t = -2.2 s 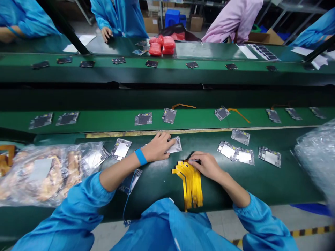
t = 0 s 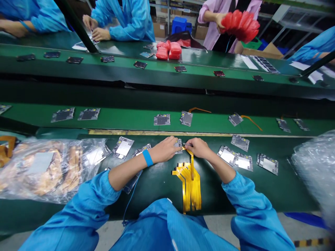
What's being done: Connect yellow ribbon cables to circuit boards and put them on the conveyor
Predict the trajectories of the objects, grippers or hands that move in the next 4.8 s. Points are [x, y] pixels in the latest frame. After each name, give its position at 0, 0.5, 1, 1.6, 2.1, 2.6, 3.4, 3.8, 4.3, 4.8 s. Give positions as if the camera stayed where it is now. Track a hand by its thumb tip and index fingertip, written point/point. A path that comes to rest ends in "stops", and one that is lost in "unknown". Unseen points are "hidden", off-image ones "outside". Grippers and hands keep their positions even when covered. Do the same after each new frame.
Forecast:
gray circuit board: [177, 145] [177, 145] [178, 144] [167, 125] [180, 117] stops
gray circuit board: [162, 120] [162, 120] [162, 120] [162, 120] [178, 121] [182, 122] [181, 147] stops
yellow ribbon cable: [192, 159] [192, 159] [194, 161] [184, 126] [179, 103] stops
small black stick tool: [187, 144] [189, 145] [194, 144] [200, 143] [193, 162] [194, 162] [197, 149] [191, 146] stops
left hand: [174, 152]/[181, 149] [175, 153]/[182, 150] [175, 152]/[182, 150] [162, 132]/[164, 127] [175, 126]/[180, 119] [177, 127]/[183, 118] [174, 152]/[181, 149] [175, 151]/[179, 149] stops
right hand: [186, 147]/[185, 149] [185, 145]/[186, 148] [184, 147]/[184, 149] [201, 143]/[200, 146] [189, 164]/[188, 163] [189, 164]/[190, 166] [191, 150]/[192, 153] [187, 148]/[187, 150] stops

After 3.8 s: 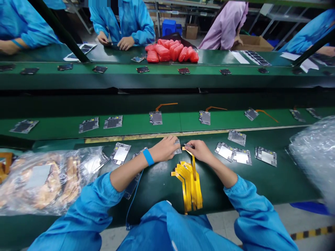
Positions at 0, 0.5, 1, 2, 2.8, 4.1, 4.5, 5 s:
gray circuit board: [176, 147] [176, 147] [177, 147] [177, 146] [178, 145] [168, 116] stops
gray circuit board: [113, 122] [113, 122] [113, 122] [113, 122] [113, 122] [142, 120] [144, 122] [167, 151]
yellow ribbon cable: [194, 161] [193, 160] [194, 159] [193, 159] [196, 162] [175, 103] stops
small black stick tool: [188, 146] [188, 144] [187, 144] [187, 144] hidden [194, 153] [189, 160] [191, 149]
left hand: [173, 152]/[177, 149] [173, 153]/[175, 150] [173, 153]/[176, 149] [174, 153]/[176, 150] [176, 152]/[181, 150] [151, 126]/[154, 116] [151, 125]/[153, 115] [174, 154]/[177, 143]
right hand: [185, 148]/[186, 150] [185, 147]/[185, 149] [185, 146]/[184, 148] [184, 146]/[184, 148] [183, 145]/[182, 147] [190, 154]/[190, 156] [186, 163]/[187, 163] [185, 152]/[187, 154]

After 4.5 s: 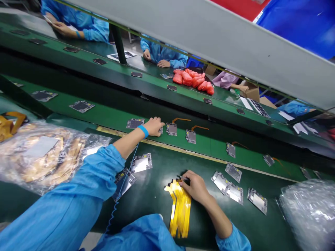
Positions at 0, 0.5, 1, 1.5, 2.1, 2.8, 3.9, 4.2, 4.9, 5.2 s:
gray circuit board: [159, 130] [177, 163] [191, 164] [196, 168] [200, 169] [202, 169] [199, 168] [200, 155] [190, 132] [190, 132]
gray circuit board: [135, 123] [135, 123] [135, 123] [135, 123] [135, 123] [135, 123] [135, 123] [135, 123] [174, 134] [177, 136]
yellow ribbon cable: hidden [187, 185] [204, 180] [212, 186] [212, 187] [210, 186] [215, 182] [214, 164] [200, 123] [200, 123]
small black stick tool: [185, 180] [190, 170] [183, 164] [180, 162] hidden hidden hidden hidden [187, 169] [186, 182]
left hand: [159, 133]/[164, 125] [172, 169]/[178, 159] [165, 167]/[172, 165] [163, 165]/[167, 165] [165, 166]/[168, 166] [167, 166]/[175, 167] [162, 165]/[168, 162] [160, 153]/[165, 150] [162, 137]/[167, 131] [164, 137]/[171, 129]
right hand: [181, 183]/[182, 182] [184, 170]/[184, 173] [180, 164]/[178, 166] [179, 163]/[176, 163] [178, 163]/[176, 163] [178, 163]/[175, 163] [189, 153]/[187, 158] [193, 153]/[191, 159] [182, 169]/[183, 174] [181, 188]/[181, 182]

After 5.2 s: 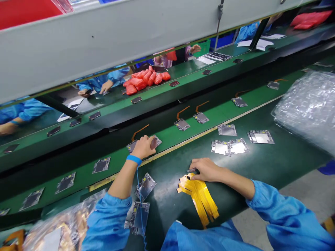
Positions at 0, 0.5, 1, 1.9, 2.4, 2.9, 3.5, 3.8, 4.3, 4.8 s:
gray circuit board: [155, 142] [174, 164] [175, 165] [174, 163] [174, 162] [174, 162] [174, 163] [166, 158] [148, 143] [148, 143]
gray circuit board: [102, 165] [102, 165] [102, 165] [102, 165] [102, 165] [102, 165] [102, 165] [102, 165] [131, 153] [137, 152]
yellow ribbon cable: hidden hidden [200, 173] [192, 169] [191, 168] [194, 170] [194, 170] [184, 155] [161, 125] [161, 125]
small black stick tool: [194, 170] [196, 169] [193, 160] [184, 157] hidden hidden hidden hidden hidden [196, 165]
left hand: [152, 148]/[154, 137] [169, 172]/[174, 160] [173, 170]/[178, 164] [174, 168]/[175, 166] [174, 168]/[181, 162] [175, 167]/[181, 163] [173, 168]/[176, 162] [167, 163]/[168, 156] [138, 155]/[138, 145] [140, 155]/[143, 145]
right hand: [193, 178]/[191, 173] [193, 173]/[193, 174] [189, 164]/[190, 164] [182, 159]/[182, 160] [182, 158]/[181, 159] [179, 157]/[182, 158] [181, 158]/[181, 159] [184, 146]/[186, 149] [184, 146]/[187, 149] [194, 169]/[194, 169]

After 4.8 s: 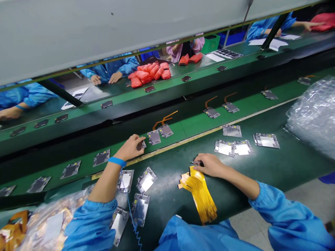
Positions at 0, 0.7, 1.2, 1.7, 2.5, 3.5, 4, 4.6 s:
gray circuit board: [141, 145] [177, 159] [178, 159] [176, 158] [176, 157] [176, 158] [152, 138] [165, 132]
gray circuit board: [102, 158] [102, 158] [102, 158] [102, 158] [102, 158] [102, 158] [102, 158] [135, 147]
yellow ribbon cable: hidden [203, 172] [199, 167] [193, 164] [192, 165] [195, 167] [165, 124] [177, 119]
small black stick tool: [198, 163] [196, 158] [191, 153] [185, 152] hidden hidden hidden [195, 168]
left hand: [142, 148]/[145, 139] [173, 165]/[178, 157] [173, 164]/[179, 159] [173, 164]/[175, 161] [175, 164]/[181, 158] [173, 164]/[179, 156] [154, 141]/[151, 132] [134, 152]/[137, 141]
right hand: [195, 167]/[196, 167] [192, 162]/[193, 163] [187, 156]/[189, 158] [184, 154]/[184, 156] [183, 154]/[183, 156] [181, 154]/[182, 156] [192, 148]/[193, 151] [194, 171]/[194, 170]

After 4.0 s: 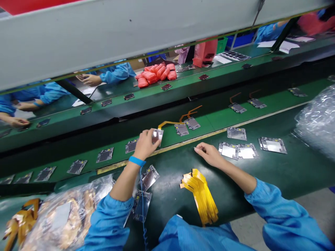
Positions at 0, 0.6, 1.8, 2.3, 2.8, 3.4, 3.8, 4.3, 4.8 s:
gray circuit board: [157, 136] [170, 131] stops
gray circuit board: [131, 146] [140, 145] [180, 160] stops
yellow ribbon cable: [171, 123] [183, 118] stops
small black stick tool: hidden [197, 169] [193, 157] [188, 155] [189, 155] [188, 155] hidden hidden hidden
left hand: [158, 140]/[155, 131] [138, 150]/[141, 140] [177, 166]/[180, 163] [176, 166]/[179, 163] [176, 166]/[178, 164] [177, 166]/[178, 164] [177, 166]/[183, 161] stops
right hand: [195, 149]/[196, 152] [197, 172]/[197, 171] [190, 159]/[190, 160] [186, 157]/[186, 158] [187, 157]/[186, 158] [187, 157]/[186, 159] [186, 157]/[185, 158] [184, 154]/[186, 157] [185, 157]/[185, 159]

